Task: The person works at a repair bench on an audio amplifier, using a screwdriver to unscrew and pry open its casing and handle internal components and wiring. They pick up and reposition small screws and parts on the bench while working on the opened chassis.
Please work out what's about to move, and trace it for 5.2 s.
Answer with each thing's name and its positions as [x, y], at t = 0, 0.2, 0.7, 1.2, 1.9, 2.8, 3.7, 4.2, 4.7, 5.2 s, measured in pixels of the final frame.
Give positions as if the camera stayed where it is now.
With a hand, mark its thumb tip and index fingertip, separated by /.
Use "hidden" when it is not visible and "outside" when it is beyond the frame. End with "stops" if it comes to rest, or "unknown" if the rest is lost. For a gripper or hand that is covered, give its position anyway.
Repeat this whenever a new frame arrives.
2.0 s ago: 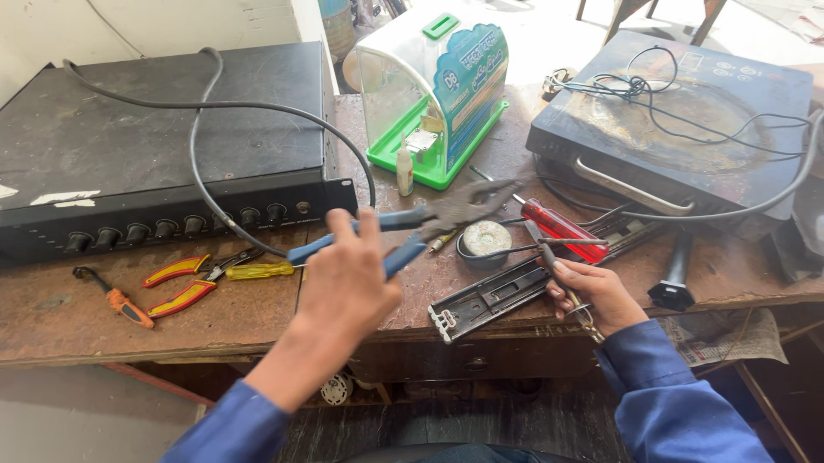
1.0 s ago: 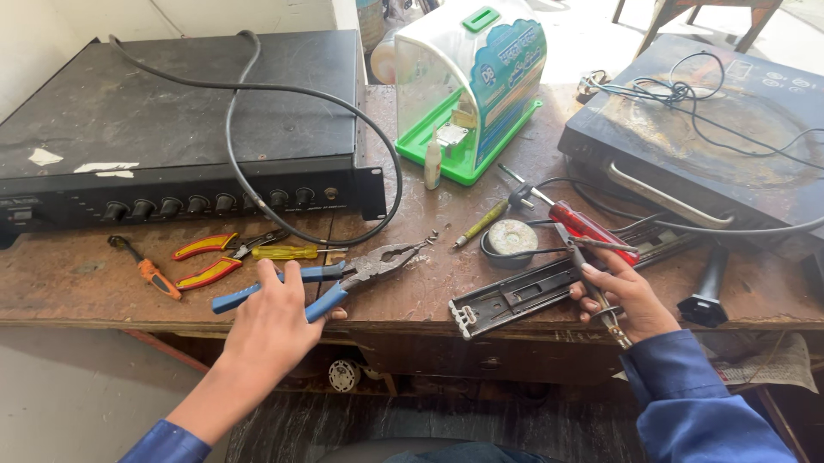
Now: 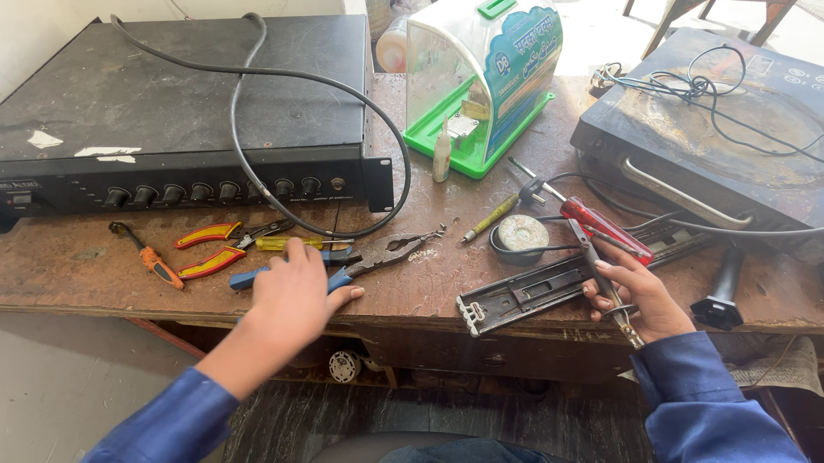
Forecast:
metal soldering iron barrel: [603, 277] [600, 275] [631, 319] [621, 314] [615, 315] [607, 313] [581, 277] [571, 283] [565, 286] [572, 290]
thin dark soldering tip rod: [615, 240] [615, 240] hidden hidden hidden hidden [444, 200] [455, 217] stops
left hand: [354, 288]/[302, 260] [442, 275]/[440, 241] [647, 252]/[620, 240] [620, 246]/[611, 225] [662, 267]/[679, 265] [633, 247]/[667, 220] [420, 219]/[428, 205] [505, 228]/[516, 213] [533, 239]/[535, 225] [529, 238]/[548, 227]
right hand: [604, 266]/[592, 238] [602, 265]/[589, 241] [608, 259]/[596, 240] [616, 262]/[607, 242] [616, 282]/[611, 262] [606, 272]/[598, 259] [577, 281]/[569, 260] [566, 293]/[555, 269] [561, 301]/[550, 271] [567, 303]/[553, 274]

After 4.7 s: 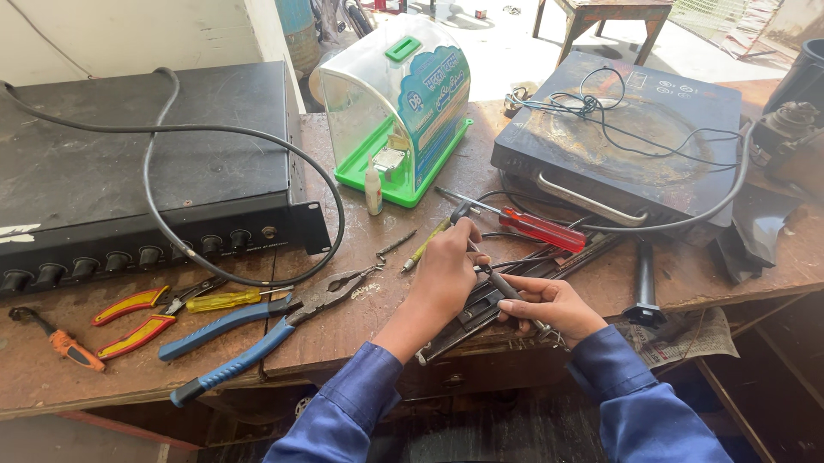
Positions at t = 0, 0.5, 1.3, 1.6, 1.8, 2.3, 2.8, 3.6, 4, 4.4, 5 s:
metal soldering iron barrel: [509, 292] [514, 295] [529, 317] [524, 315] [519, 310] [419, 276] [384, 294] [385, 300] [389, 300] [401, 299] [385, 304]
left hand: [472, 252]/[472, 240] [469, 252]/[483, 240] [488, 302]/[532, 266] [488, 300]/[517, 271] [482, 296]/[509, 268] [387, 286]/[401, 259] [353, 309]/[363, 282] [368, 311]/[368, 284] [378, 311]/[374, 286] [393, 311]/[393, 290] [564, 338]/[565, 308]
right hand: [507, 307]/[494, 280] [513, 308]/[498, 282] [511, 306]/[499, 303] [508, 302]/[496, 304] [524, 277]/[500, 304] [539, 261]/[512, 294] [560, 260]/[532, 270] [567, 257]/[546, 268] [582, 262]/[553, 268] [575, 259]/[548, 265] [582, 266]/[555, 265]

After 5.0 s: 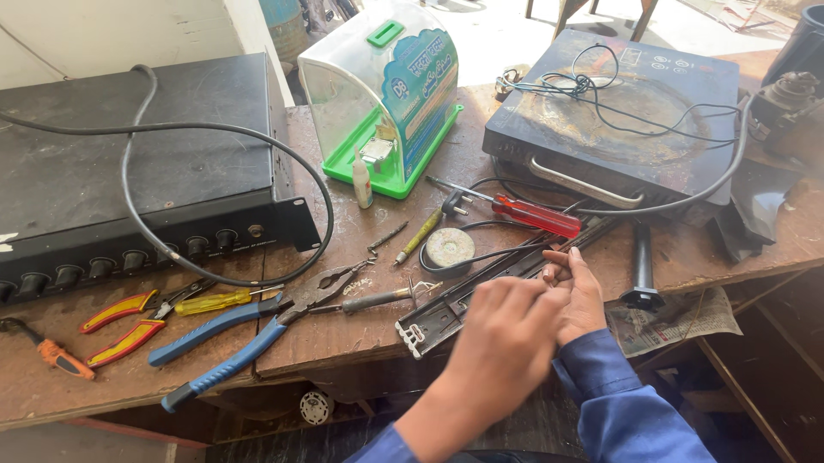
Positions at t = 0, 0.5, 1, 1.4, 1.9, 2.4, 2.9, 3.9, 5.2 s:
metal soldering iron barrel: [377, 300] [377, 300] [377, 300] [377, 300] [377, 300] [383, 292] [393, 278] [484, 259] [545, 265]
black soldering iron handle: [642, 269] [642, 252] [645, 248] [589, 258] [574, 251] [570, 255] [568, 257] [569, 256] [586, 256]
left hand: [559, 328]/[559, 298] [644, 326]/[669, 308] [636, 300]/[672, 271] [554, 273]/[567, 207] [501, 270]/[531, 211] [364, 299]/[371, 278] [358, 304]/[373, 274] [446, 292]/[465, 252] [517, 296]/[523, 272]
right hand: [578, 251]/[551, 252] [555, 253]/[544, 252] [552, 249]/[540, 246] [577, 260]/[567, 246] [589, 239]/[556, 239] [589, 243]/[554, 243] [580, 244]/[550, 243] [569, 243]/[549, 244] [583, 242]/[561, 239]

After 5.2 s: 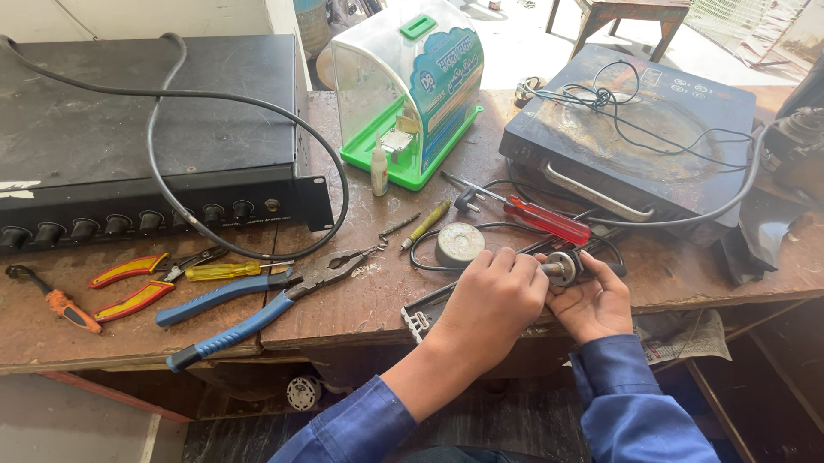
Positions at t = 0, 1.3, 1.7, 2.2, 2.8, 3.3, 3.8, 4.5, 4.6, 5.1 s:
metal soldering iron barrel: [552, 269] [582, 281] [585, 280] [587, 280] [594, 272] [581, 281] [584, 283] [590, 281] stops
black soldering iron handle: [590, 268] [604, 253] [603, 247] stops
left hand: [521, 297]/[529, 274] [568, 304]/[568, 301] [569, 301]/[569, 293] [567, 311]/[572, 300] [559, 317]/[573, 303] [552, 305]/[551, 301] [562, 328]/[562, 312] [574, 336]/[579, 320] [575, 336]/[579, 321] [571, 305]/[574, 294]
right hand: [588, 253]/[566, 248] [599, 246]/[584, 248] [599, 244]/[586, 246] [597, 244]/[582, 247] [597, 248]/[577, 255] [597, 251]/[576, 266] [596, 250]/[580, 265] [598, 252]/[581, 264] [598, 252]/[581, 266] [594, 241]/[572, 241]

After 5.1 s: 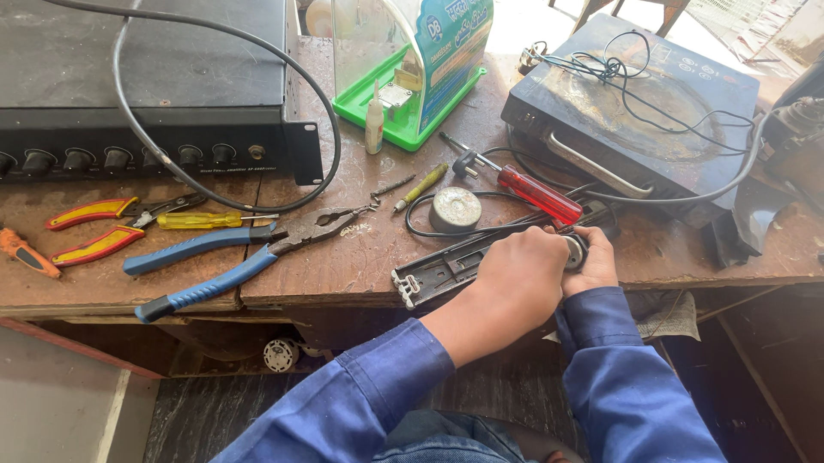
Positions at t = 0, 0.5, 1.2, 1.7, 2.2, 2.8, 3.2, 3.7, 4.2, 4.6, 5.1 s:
left hand: [547, 278]/[551, 267] [557, 246]/[555, 238] [556, 237]/[550, 229] [563, 234]/[547, 220] [571, 228]/[552, 216] [576, 230]/[548, 216] [574, 226]/[551, 216] [567, 230]/[552, 221] [562, 264]/[559, 246] [549, 274]/[555, 261] [546, 276]/[551, 264]
right hand: [576, 217]/[554, 216] [579, 209]/[567, 210] [611, 206]/[570, 205] [626, 215]/[603, 200] [605, 213]/[582, 215] [598, 218]/[587, 215] [600, 219]/[590, 217] [596, 222]/[595, 216] [591, 222]/[588, 217] stops

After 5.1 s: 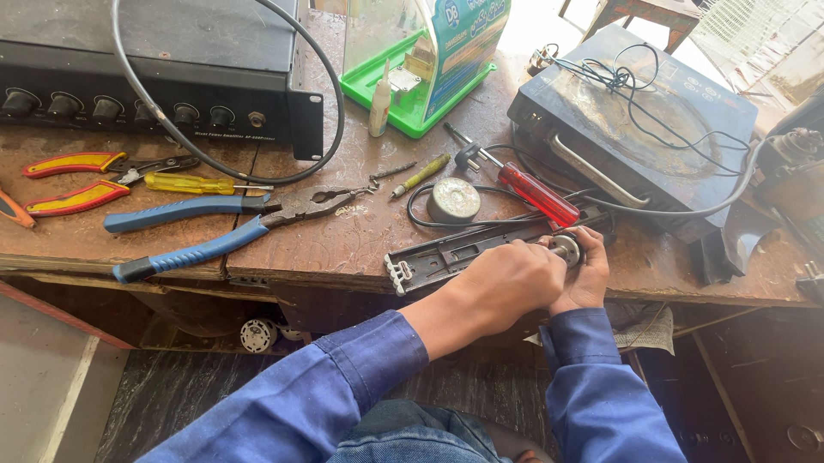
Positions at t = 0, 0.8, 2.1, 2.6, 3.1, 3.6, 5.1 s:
left hand: [531, 280]/[538, 268] [534, 288]/[548, 260] [529, 299]/[540, 277] [522, 286]/[530, 267] [529, 294]/[540, 275] [531, 292]/[541, 274] [551, 288]/[560, 275]

